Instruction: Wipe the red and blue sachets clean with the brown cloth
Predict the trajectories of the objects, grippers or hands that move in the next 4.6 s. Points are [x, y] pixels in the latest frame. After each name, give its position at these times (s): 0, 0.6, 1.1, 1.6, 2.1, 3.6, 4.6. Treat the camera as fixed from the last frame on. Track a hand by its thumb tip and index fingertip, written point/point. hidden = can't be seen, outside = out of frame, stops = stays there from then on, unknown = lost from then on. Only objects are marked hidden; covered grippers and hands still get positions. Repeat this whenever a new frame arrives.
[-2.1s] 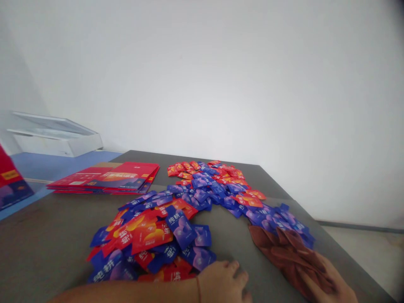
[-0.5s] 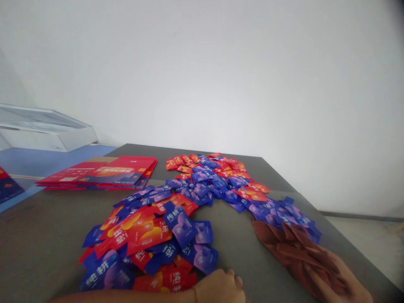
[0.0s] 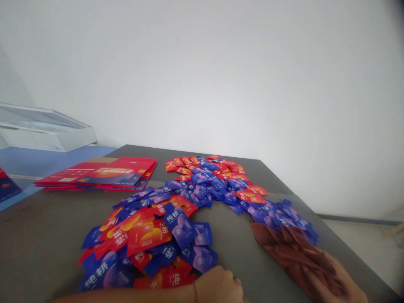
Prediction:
blue sachet: hidden hidden hidden [225, 190] [259, 255] [245, 272] [245, 273]
left hand: outside/[231, 298] [216, 193]/[219, 194] [212, 194]/[220, 191] [233, 194]/[233, 183] [239, 273]/[260, 258] outside outside

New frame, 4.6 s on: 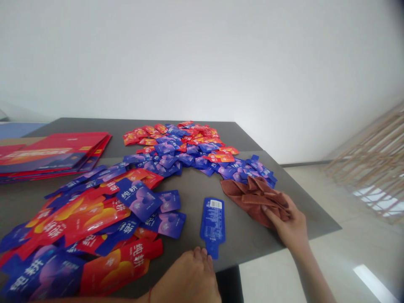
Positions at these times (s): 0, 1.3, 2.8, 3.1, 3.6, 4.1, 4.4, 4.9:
brown cloth: [257, 199] [256, 199] [221, 187] [214, 214] [211, 206] [224, 185] [257, 182] [256, 196]
blue sachet: [213, 224] [214, 222] [214, 223] [214, 241] [214, 233] [215, 223] stops
left hand: [209, 278]/[209, 261] [214, 279]/[216, 259] [213, 278]/[213, 270] [213, 275]/[214, 268] [214, 278]/[214, 269] [212, 277]/[213, 269] [211, 278]/[212, 272] [210, 275]/[212, 263]
right hand: [265, 205]/[267, 195] [263, 204]/[264, 195] [228, 195]/[220, 185] [222, 229]/[208, 221] [218, 223]/[203, 214] [226, 191]/[222, 181] [259, 187]/[262, 176] [261, 205]/[260, 195]

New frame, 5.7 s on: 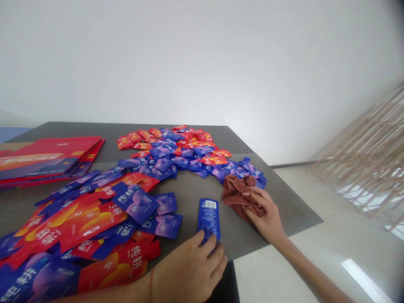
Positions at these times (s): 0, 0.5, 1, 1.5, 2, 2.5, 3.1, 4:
left hand: [222, 276]/[226, 260] [219, 271]/[221, 259] [221, 277]/[222, 273] [220, 258]/[226, 251] [217, 257]/[211, 250] [213, 267]/[209, 258] [211, 271]/[210, 258] [207, 276]/[203, 264]

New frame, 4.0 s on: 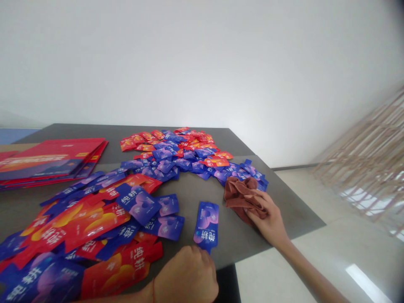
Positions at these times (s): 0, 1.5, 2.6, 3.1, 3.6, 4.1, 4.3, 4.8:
brown cloth: [244, 199] [226, 215] [204, 225] [210, 204] [240, 188] [243, 201] stops
left hand: [209, 279]/[204, 266] [211, 276]/[199, 274] [213, 271]/[207, 270] [210, 275]/[200, 272] [212, 275]/[201, 274] [211, 277]/[200, 275] [210, 279]/[199, 277] [209, 274]/[196, 279]
right hand: [247, 207]/[246, 197] [234, 233]/[224, 218] [219, 247]/[200, 236] [218, 219]/[203, 210] [243, 193]/[245, 185] [247, 206]/[247, 197] [246, 208]/[245, 198] [245, 209]/[244, 199]

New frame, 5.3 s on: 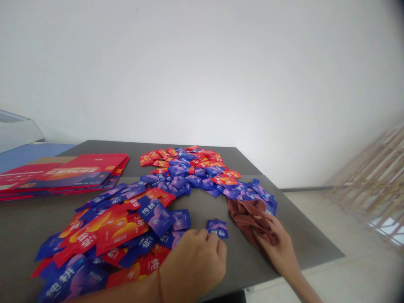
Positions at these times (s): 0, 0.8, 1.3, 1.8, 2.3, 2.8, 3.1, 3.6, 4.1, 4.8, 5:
blue sachet: [217, 229] [149, 175] hidden hidden hidden hidden hidden hidden hidden hidden hidden
blue sachet: hidden hidden hidden hidden hidden hidden hidden [186, 180] [208, 214] [212, 228] [211, 232]
left hand: [215, 255]/[215, 252] [148, 166]/[147, 170] [131, 193]/[138, 196] [133, 185]/[140, 187] [159, 183]/[164, 182] [167, 179]/[182, 176] [172, 184]/[187, 179] [183, 187]/[196, 174] [215, 194]/[213, 199] [221, 215]/[214, 208] [216, 219]/[213, 212]

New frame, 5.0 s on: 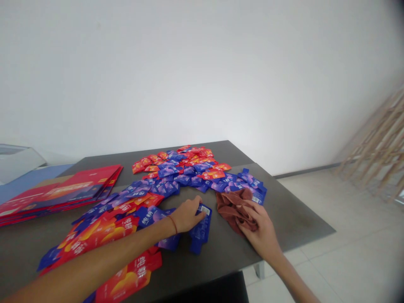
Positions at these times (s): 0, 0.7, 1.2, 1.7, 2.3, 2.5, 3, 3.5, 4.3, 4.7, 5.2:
brown cloth: [237, 210] [238, 210] [239, 210] [239, 210] [242, 208] [216, 216] [203, 210] [201, 212] [206, 199] [232, 196] [237, 203]
blue sachet: [201, 226] [201, 229] [204, 230] [206, 230] [207, 231] [206, 232] [206, 237] [207, 239] [206, 229] [205, 229] [203, 230]
left hand: [205, 214]/[202, 208] [206, 287]/[215, 269] [207, 280]/[212, 259] [205, 283]/[210, 266] [207, 282]/[211, 267] [209, 284]/[211, 270] [211, 286]/[209, 276] [212, 287]/[209, 276] [208, 286]/[208, 275] [207, 281]/[207, 272] [200, 266]/[208, 245]
right hand: [240, 219]/[238, 208] [241, 220]/[240, 209] [241, 220]/[241, 210] [241, 220]/[240, 210] [244, 215]/[243, 205] [221, 231]/[213, 217] [209, 224]/[196, 217] [209, 227]/[195, 217] [210, 204]/[203, 197] [235, 201]/[234, 192] [242, 209]/[242, 200]

